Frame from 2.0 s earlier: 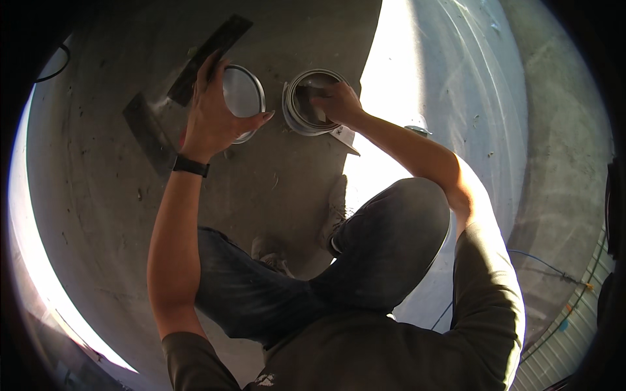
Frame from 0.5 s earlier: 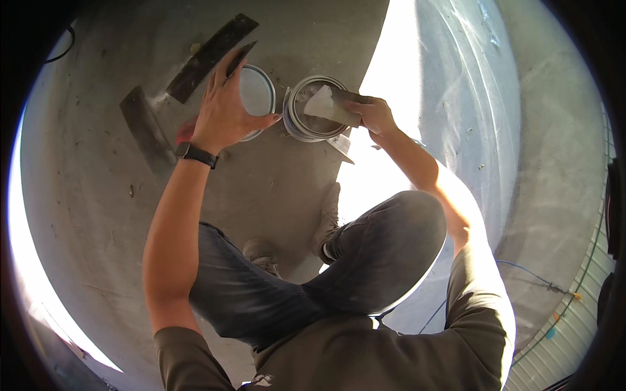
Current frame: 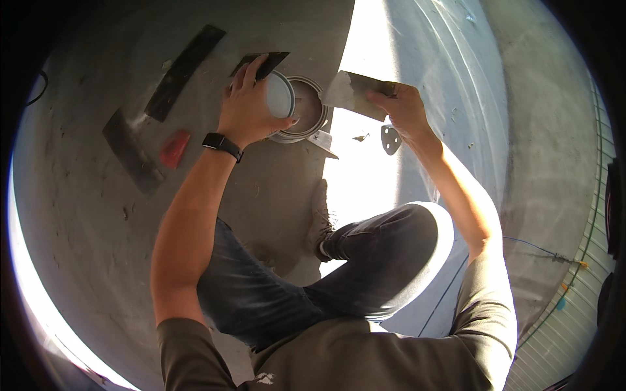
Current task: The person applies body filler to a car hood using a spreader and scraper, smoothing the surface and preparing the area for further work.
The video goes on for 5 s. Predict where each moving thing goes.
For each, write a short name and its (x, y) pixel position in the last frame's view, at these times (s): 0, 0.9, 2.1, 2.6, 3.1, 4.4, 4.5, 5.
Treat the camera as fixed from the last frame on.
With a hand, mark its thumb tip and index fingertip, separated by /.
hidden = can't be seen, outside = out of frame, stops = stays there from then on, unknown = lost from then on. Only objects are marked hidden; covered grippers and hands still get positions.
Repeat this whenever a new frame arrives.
round metal can lid: (274, 97) (296, 106) stops
small gray filler spreader: (356, 95) (406, 117) (346, 131) (379, 119) (374, 94) (305, 102) stops
large dark rectangular scraper: (260, 64) (308, 62) (309, 136) (306, 110) (314, 110) (268, 82) (270, 87) (328, 129)
small white hardener tube: (322, 142) (322, 142) (322, 142) (322, 142) (322, 142) (317, 142) (330, 146) (387, 139)
left hand: (286, 117)/(269, 66) (307, 85)/(307, 56) (293, 142)/(300, 122) (279, 135)/(299, 114) (282, 118)/(298, 111) (246, 101)/(260, 95) (251, 104)/(265, 101) (309, 127)/(318, 116)
right hand: (367, 92)/(366, 95) (420, 139)/(421, 137) (356, 156)/(343, 144) (383, 133)/(374, 116) (379, 111)/(375, 93) (319, 150)/(320, 134) (326, 151)/(329, 138) (374, 142)/(383, 138)

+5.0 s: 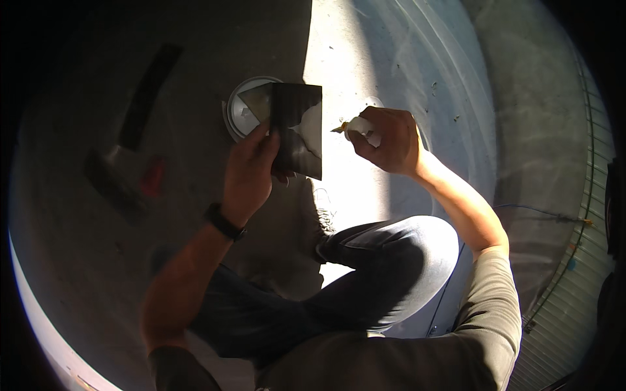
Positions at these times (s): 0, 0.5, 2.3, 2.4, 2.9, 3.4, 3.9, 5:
small gray filler spreader: (257, 103) (257, 103) (257, 103) (257, 103) (285, 113) hidden hidden hidden
large dark rectangular scraper: (296, 130) (303, 133) (220, 99) (216, 100) (170, 110) (225, 314) hidden hidden
small white hardener tube: (362, 129) (349, 133) (295, 159) stops
left hand: (275, 132)/(284, 118) (281, 137)/(291, 128) (192, 116)/(211, 103) (189, 117)/(207, 103) (157, 144)/(170, 124) (235, 350)/(233, 308) unknown
right hand: (349, 134)/(358, 128) (344, 145)/(358, 140) (304, 150)/(300, 140) (305, 145)/(301, 133) (310, 111)/(310, 103) (458, 245)/(449, 224) outside unknown

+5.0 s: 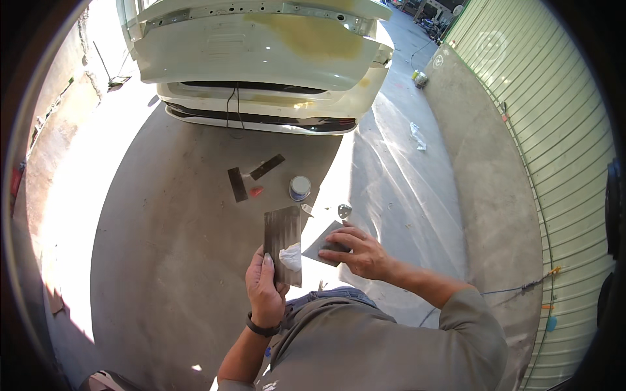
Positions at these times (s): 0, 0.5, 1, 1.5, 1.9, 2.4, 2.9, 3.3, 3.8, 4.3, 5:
small gray filler spreader: (327, 244) (306, 245) (392, 198) (424, 183) (429, 148) (380, 120) (347, 118) (372, 99) (413, 97) (419, 91) (416, 83)
large dark rectangular scraper: (283, 245) (298, 242) (339, 200) (375, 177) (381, 173) (347, 149) (312, 136) (335, 133) (377, 125) (383, 114) (385, 109)
left hand: (267, 256)/(277, 243) (281, 246)/(284, 232) (326, 204)/(329, 190) (368, 178)/(369, 167) (370, 173)/(371, 163) (334, 148)/(339, 137) (299, 135)/(305, 124) (322, 130)/(325, 121) (368, 122)/(367, 115) (374, 113)/(372, 104) (374, 105)/(374, 98)
right hand: (345, 251)/(323, 250) (334, 256)/(329, 252) (372, 225)/(360, 219) (403, 207)/(394, 204) (409, 184)/(401, 176) (377, 163)/(367, 154) (344, 159)/(331, 150) (365, 142)/(355, 133) (402, 135)/(395, 127) (408, 122)/(401, 119) (404, 117)/(398, 111)

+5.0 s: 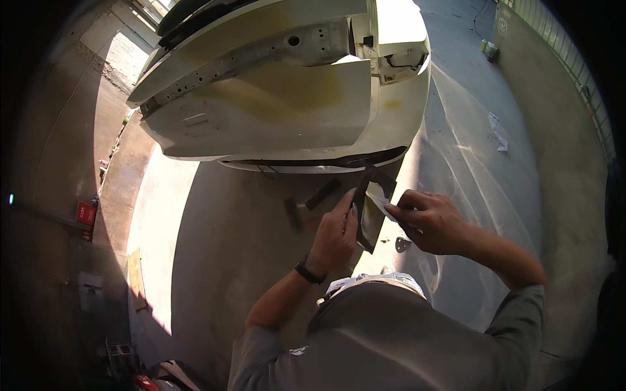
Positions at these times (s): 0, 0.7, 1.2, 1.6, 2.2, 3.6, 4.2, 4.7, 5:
small gray filler spreader: (383, 207) (379, 214) (383, 220) (392, 221) (378, 245) (388, 216) (382, 252) (375, 251) (374, 253)
large dark rectangular scraper: (373, 208) (366, 219) (371, 215) (367, 221) (365, 224) (376, 229) (368, 226) (361, 224) (358, 224)
left hand: (351, 209)/(357, 190) (342, 221)/(348, 201) (350, 219)/(355, 196) (346, 220)/(351, 200) (348, 227)/(352, 207) (352, 229)/(355, 209) (352, 225)/(356, 207) (344, 226)/(349, 204) (340, 228)/(346, 208)
right hand: (405, 220)/(392, 214) (399, 233)/(388, 223) (403, 237)/(392, 232) (407, 230)/(396, 221) (402, 253)/(385, 249) (408, 239)/(395, 232) (402, 254)/(385, 249) (400, 255)/(385, 246) (398, 259)/(384, 252)

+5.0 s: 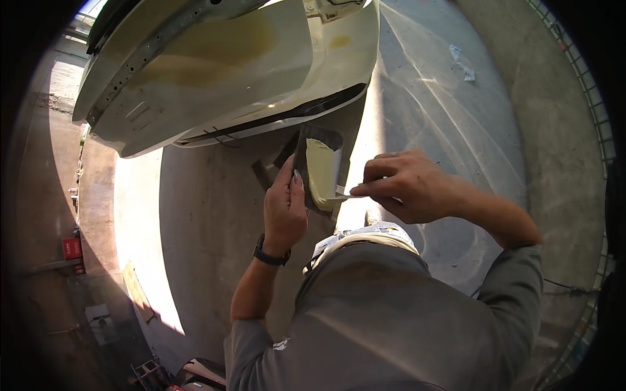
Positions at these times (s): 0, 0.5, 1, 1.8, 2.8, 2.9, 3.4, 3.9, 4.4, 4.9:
small gray filler spreader: (344, 197) (343, 207) (346, 188) (357, 191) (356, 194) (351, 174) (349, 193) (331, 195) (333, 194) (349, 195)
large dark rectangular scraper: (320, 169) (318, 176) (324, 184) (338, 176) (324, 179) (333, 179) (321, 171) (312, 166) (315, 166) (329, 166)
left hand: (301, 177)/(303, 155) (297, 181)/(297, 159) (296, 199)/(308, 174) (318, 181)/(327, 165) (312, 185)/(311, 163) (315, 186)/(316, 165) (304, 181)/(304, 161) (297, 173)/(303, 155) (294, 172)/(301, 152) (311, 169)/(311, 149)
right hand: (373, 199)/(355, 194) (370, 203)/(350, 200) (368, 203)/(348, 197) (364, 185)/(358, 155) (375, 196)/(354, 188) (370, 185)/(355, 176) (364, 196)/(343, 190) (358, 203)/(338, 199) (363, 200)/(342, 195) (378, 198)/(359, 195)

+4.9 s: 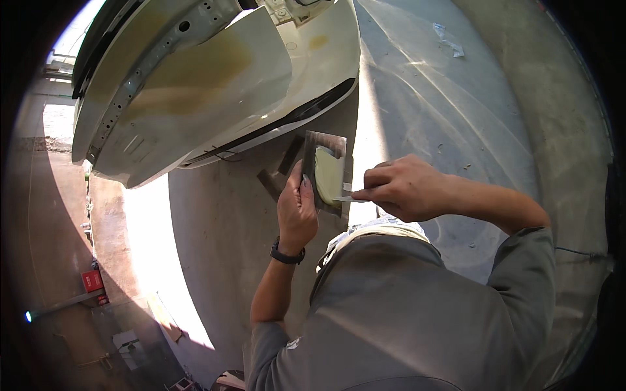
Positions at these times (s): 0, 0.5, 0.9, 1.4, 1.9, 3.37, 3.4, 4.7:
small gray filler spreader: (347, 198) (360, 197) (372, 169) (387, 160) (407, 161) (406, 188) (407, 186) (189, 138)
large dark rectangular scraper: (324, 172) (334, 172) (351, 164) (371, 155) (371, 165) (384, 157) (384, 158) (180, 160)
left hand: (306, 178)/(303, 158) (318, 178)/(315, 156) (330, 169)/(328, 147) (354, 162)/(351, 139) (352, 168)/(354, 150) (364, 176)/(366, 159) (363, 178)/(366, 160) (179, 182)/(176, 167)
right hand: (376, 197)/(357, 196) (391, 196)/(373, 193) (401, 178)/(382, 175) (413, 168)/(395, 164) (425, 173)/(412, 164) (419, 197)/(414, 196) (416, 199)/(407, 199) (203, 149)/(194, 164)

